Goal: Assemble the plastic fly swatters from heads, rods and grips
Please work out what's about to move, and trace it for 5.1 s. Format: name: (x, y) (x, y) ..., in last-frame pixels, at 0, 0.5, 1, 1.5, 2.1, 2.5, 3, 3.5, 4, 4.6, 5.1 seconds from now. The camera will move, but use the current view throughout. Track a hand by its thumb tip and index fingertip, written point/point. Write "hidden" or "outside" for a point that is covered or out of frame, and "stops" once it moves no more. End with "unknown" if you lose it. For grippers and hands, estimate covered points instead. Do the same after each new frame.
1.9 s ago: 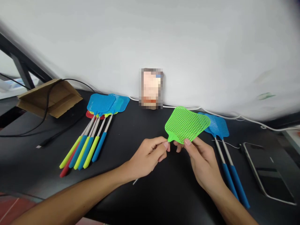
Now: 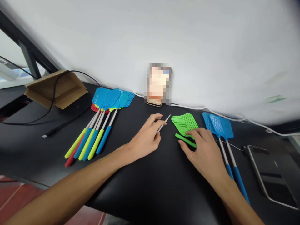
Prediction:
green swatter head: (185, 124) (181, 129) stops
telescopic metal rod: (159, 129) (160, 130) (160, 135) (161, 134) (151, 114) (153, 119) (159, 124) (162, 128) (164, 130) (164, 132) (176, 149)
green handle grip: (186, 141) (178, 146) (176, 149) (177, 148) (185, 144) (185, 145) (185, 146) (184, 147) (184, 147) (179, 159) (151, 168)
left hand: (157, 132)/(168, 125) (160, 132)/(154, 137) (164, 137)/(154, 143) (162, 135)/(155, 142) (158, 116)/(159, 122) (161, 120)/(159, 122) (171, 130)/(163, 126) (155, 114)/(157, 123) (163, 121)/(161, 127) (166, 124)/(166, 130) (180, 148)/(174, 161)
right hand: (183, 139)/(186, 134) (176, 146)/(178, 148) (172, 148)/(181, 153) (175, 146)/(180, 151) (180, 144)/(180, 141) (180, 144)/(180, 141) (179, 145)/(180, 141) (180, 145)/(180, 142) (179, 147)/(179, 143) (177, 147)/(171, 156) (192, 138)/(184, 137)

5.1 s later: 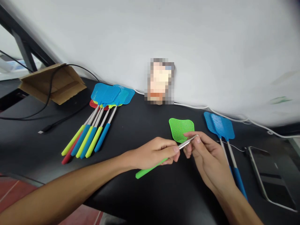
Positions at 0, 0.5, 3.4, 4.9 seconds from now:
green swatter head: (182, 129) (182, 129) (182, 129) (202, 110)
telescopic metal rod: (178, 149) (215, 148) (166, 136) (166, 140)
green handle grip: (151, 167) (145, 165) (146, 159) (145, 162)
left hand: (182, 147)/(175, 161) (185, 157)/(168, 169) (172, 130)/(168, 142) (174, 135)/(178, 128)
right hand: (194, 138)/(186, 136) (280, 122)/(275, 140) unknown

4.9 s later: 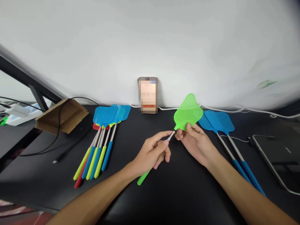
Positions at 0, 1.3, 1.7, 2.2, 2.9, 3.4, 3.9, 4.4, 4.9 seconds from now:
green swatter head: (188, 112) (183, 116) (187, 122) (187, 124) (216, 111) (209, 118) stops
telescopic metal rod: (163, 147) (161, 148) (159, 151) (161, 153) (229, 166) (227, 146) stops
green handle grip: (146, 173) (143, 173) (142, 175) (143, 180) (244, 210) (247, 191) (250, 177) stops
blue swatter head: (121, 113) (121, 113) (121, 113) (121, 113) (121, 113) (121, 113) (121, 113) (98, 106) (127, 100)
telescopic metal rod: (113, 134) (113, 134) (113, 134) (113, 134) (113, 134) (113, 134) (113, 134) (104, 136) (151, 126)
blue handle grip: (107, 156) (107, 156) (107, 156) (107, 156) (107, 156) (107, 156) (107, 156) (110, 164) (168, 145)
left hand: (169, 141)/(174, 133) (168, 141)/(178, 139) (170, 142)/(176, 142) (172, 144)/(174, 152) (188, 174)/(191, 179) (174, 158)/(175, 161) (109, 149)/(107, 147) (111, 148)/(112, 157) (157, 130)/(156, 133)
right hand: (186, 123)/(185, 127) (182, 128)/(181, 138) (182, 131)/(183, 147) (180, 133)/(181, 147) (223, 186)/(229, 178) (237, 154)/(238, 152) (162, 129)/(160, 130) (167, 126)/(163, 128) (164, 144)/(160, 141)

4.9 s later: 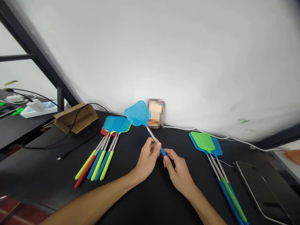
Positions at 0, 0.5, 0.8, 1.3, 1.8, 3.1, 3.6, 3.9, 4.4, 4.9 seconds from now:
blue swatter head: (138, 113) (130, 112) (126, 115) (105, 98) (172, 135) (192, 139) (163, 153) (167, 151) stops
telescopic metal rod: (155, 139) (150, 140) (149, 141) (132, 133) (149, 175) (151, 178) (143, 151) (143, 151) (139, 148) (149, 141)
blue handle grip: (167, 157) (163, 163) (162, 159) (176, 151) hidden (178, 154) (179, 152) (180, 151) (183, 151) (179, 153)
left hand: (160, 143)/(158, 145) (152, 141)/(154, 144) (153, 141)/(153, 144) (129, 124)/(132, 122) (161, 151)/(163, 161) (164, 157)/(166, 167) (152, 145)/(153, 144) (150, 146)/(147, 146) (144, 145)/(138, 147) (146, 131)/(145, 137)
right hand: (165, 156)/(160, 153) (163, 160)/(157, 170) (162, 162)/(157, 163) (175, 151)/(175, 153) (177, 150)/(171, 146) (195, 142)/(195, 141) (170, 154)/(177, 149) (178, 150)/(181, 151) (182, 149)/(185, 152) (176, 152)/(178, 149)

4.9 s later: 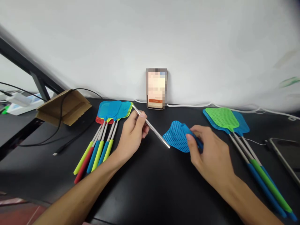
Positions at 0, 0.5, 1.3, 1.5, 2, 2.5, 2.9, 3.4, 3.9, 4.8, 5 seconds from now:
telescopic metal rod: (151, 126) (145, 122) (158, 129) (156, 131) (157, 133) (157, 137) (167, 137) (172, 153) (191, 145) (193, 144) (227, 146)
blue handle grip: (194, 137) (186, 145) (184, 147) (182, 148) (183, 151) (176, 161) (165, 169) (143, 178) (143, 175) (141, 177) (144, 182)
left hand: (145, 114)/(145, 122) (132, 109)/(136, 118) (152, 120)/(155, 126) (150, 118)/(154, 131) (156, 122)/(150, 138) (157, 124)/(152, 141) (170, 139)/(170, 141) (176, 148)/(177, 164) (179, 152)/(176, 168) (180, 154)/(175, 169) (184, 163)/(177, 179)
right hand: (189, 137)/(190, 132) (182, 146)/(180, 143) (180, 147)/(179, 143) (179, 148)/(180, 143) (179, 150)/(177, 146) (172, 155)/(169, 157) (165, 160)/(168, 164) (189, 136)/(183, 138) (215, 123)/(214, 130) (228, 119)/(229, 128) (287, 104)/(288, 118)

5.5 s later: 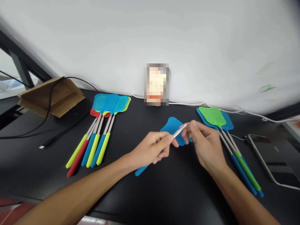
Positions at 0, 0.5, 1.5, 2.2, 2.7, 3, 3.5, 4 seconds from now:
blue swatter head: (175, 131) (178, 136) (202, 114) (198, 118) (198, 131) (194, 115) (215, 111) (222, 118)
telescopic metal rod: (169, 141) (156, 133) (167, 149) (163, 147) (158, 154) (156, 144) (223, 154) (236, 142)
blue handle grip: (146, 164) (146, 156) (141, 168) (139, 168) (176, 176) (198, 180) (234, 187) (254, 169)
left hand: (173, 134)/(175, 145) (163, 120)/(168, 123) (177, 141)/(183, 148) (176, 141)/(180, 150) (170, 147)/(171, 145) (167, 136)/(168, 140) (178, 149)/(180, 155) (173, 148)/(173, 153)
right hand: (190, 123)/(183, 129) (176, 134)/(184, 133) (199, 121)/(196, 127) (190, 128)/(189, 137) (184, 134)/(192, 150) (179, 136)/(172, 143) (214, 166)/(216, 158) (241, 149)/(243, 154)

